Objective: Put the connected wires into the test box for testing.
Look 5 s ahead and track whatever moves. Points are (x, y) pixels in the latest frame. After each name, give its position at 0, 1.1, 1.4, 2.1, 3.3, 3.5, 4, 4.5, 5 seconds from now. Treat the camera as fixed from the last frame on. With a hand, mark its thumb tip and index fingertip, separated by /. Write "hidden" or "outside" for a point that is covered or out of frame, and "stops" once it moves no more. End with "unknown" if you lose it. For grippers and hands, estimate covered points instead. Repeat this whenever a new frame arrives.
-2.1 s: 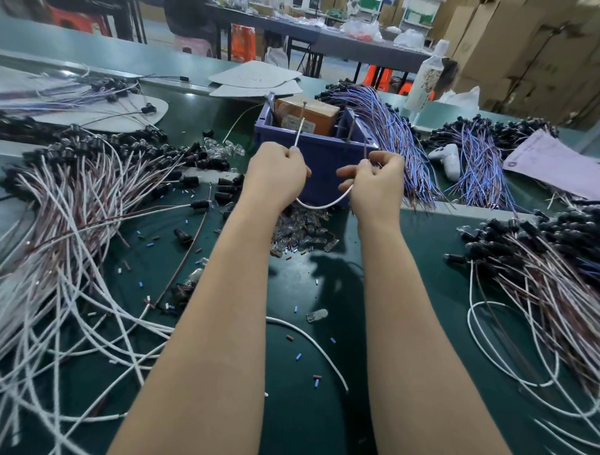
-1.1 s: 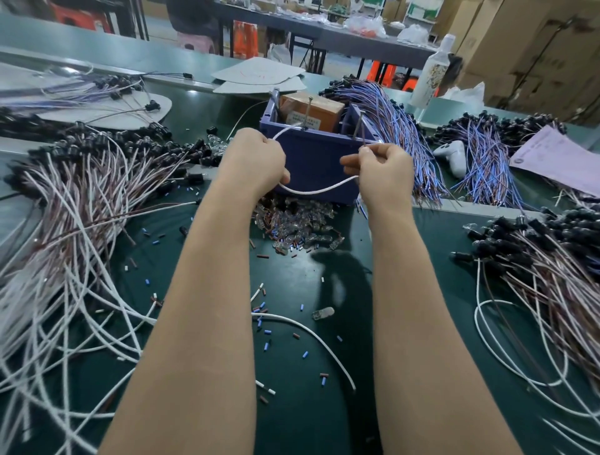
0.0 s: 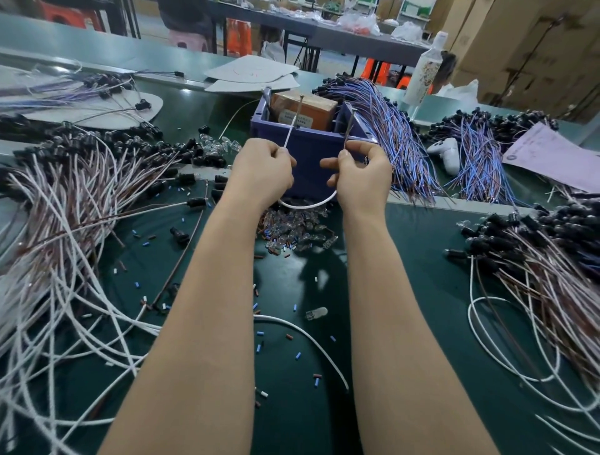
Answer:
black bulb socket with white and brown wires: (321, 203) (318, 203) (319, 204) (315, 222) (315, 175) (316, 180) (303, 139) (298, 137) (308, 147)
small clear glass bulb: hidden hidden hidden hidden hidden hidden hidden (330, 234) (323, 145)
left hand: (279, 146)/(296, 164) (281, 155)/(297, 174) (283, 152)/(297, 169) (254, 130)/(235, 120) (326, 170)/(315, 182) (328, 182)/(316, 191) (309, 143)/(314, 132) (298, 146)/(314, 135) (307, 158)/(324, 145)
right hand: (347, 153)/(345, 147) (345, 152)/(343, 145) (346, 152)/(343, 144) (362, 251)/(367, 246) (324, 156)/(329, 175) (319, 169)/(323, 185) (309, 215)/(308, 212) (327, 228)/(329, 228) (330, 143)/(328, 137)

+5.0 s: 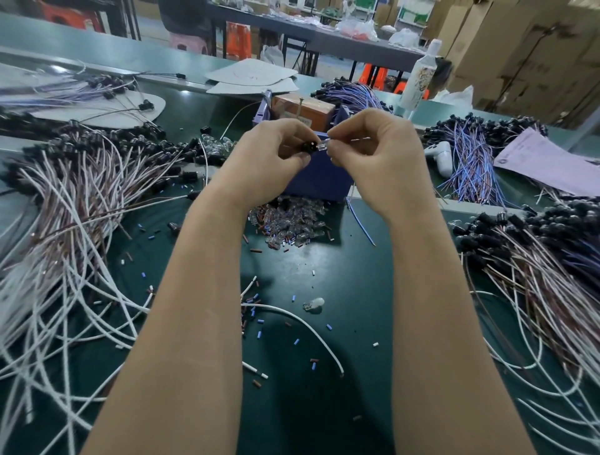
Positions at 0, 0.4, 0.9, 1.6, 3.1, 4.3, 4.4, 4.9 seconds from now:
black bulb socket with white and brown wires: (307, 147) (315, 153) (315, 144) (331, 159) (322, 153) (325, 163) (322, 166) (314, 153)
small clear glass bulb: (322, 145) (325, 149) hidden hidden (331, 150) (335, 158) (336, 152) (327, 147)
left hand: (307, 158)/(323, 145) (313, 163)/(328, 152) (328, 151)/(318, 143) (322, 155)/(322, 160) (319, 161)/(330, 145) (325, 169)/(333, 163) (324, 170)/(335, 160) (314, 164)/(321, 151)
right hand: (328, 144)/(327, 138) (328, 146)/(324, 141) (320, 140)/(319, 148) (328, 141)/(327, 165) (340, 150)/(326, 143) (338, 154)/(329, 144) (342, 148)/(333, 138) (332, 144)/(332, 142)

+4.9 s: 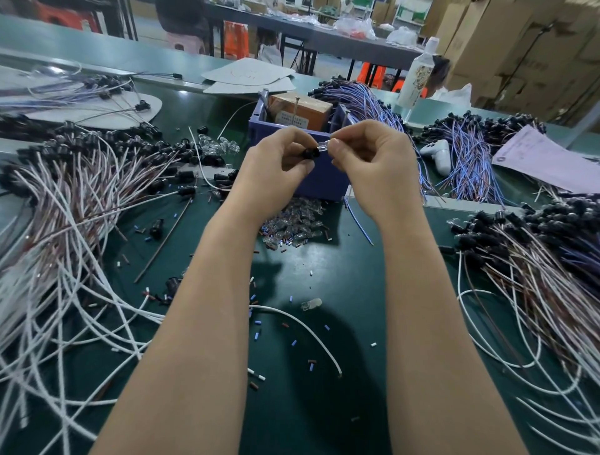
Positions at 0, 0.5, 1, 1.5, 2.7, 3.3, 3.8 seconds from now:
black bulb socket with white and brown wires: (310, 153) (316, 159) (324, 162) (330, 163) (313, 174) (314, 257) (318, 254)
small clear glass bulb: (323, 146) (325, 157) hidden hidden hidden (346, 282) (348, 275)
left hand: (311, 164)/(317, 151) (314, 167)/(325, 157) (326, 168)/(333, 161) (326, 167)/(325, 165) (232, 77)/(260, 87) (265, 142)/(282, 159) (280, 158)/(290, 179)
right hand: (328, 144)/(328, 141) (327, 149)/(325, 151) (334, 156)/(331, 159) (335, 159)/(332, 160) (310, 166)/(300, 180) (334, 159)/(327, 164) (337, 158)/(339, 152)

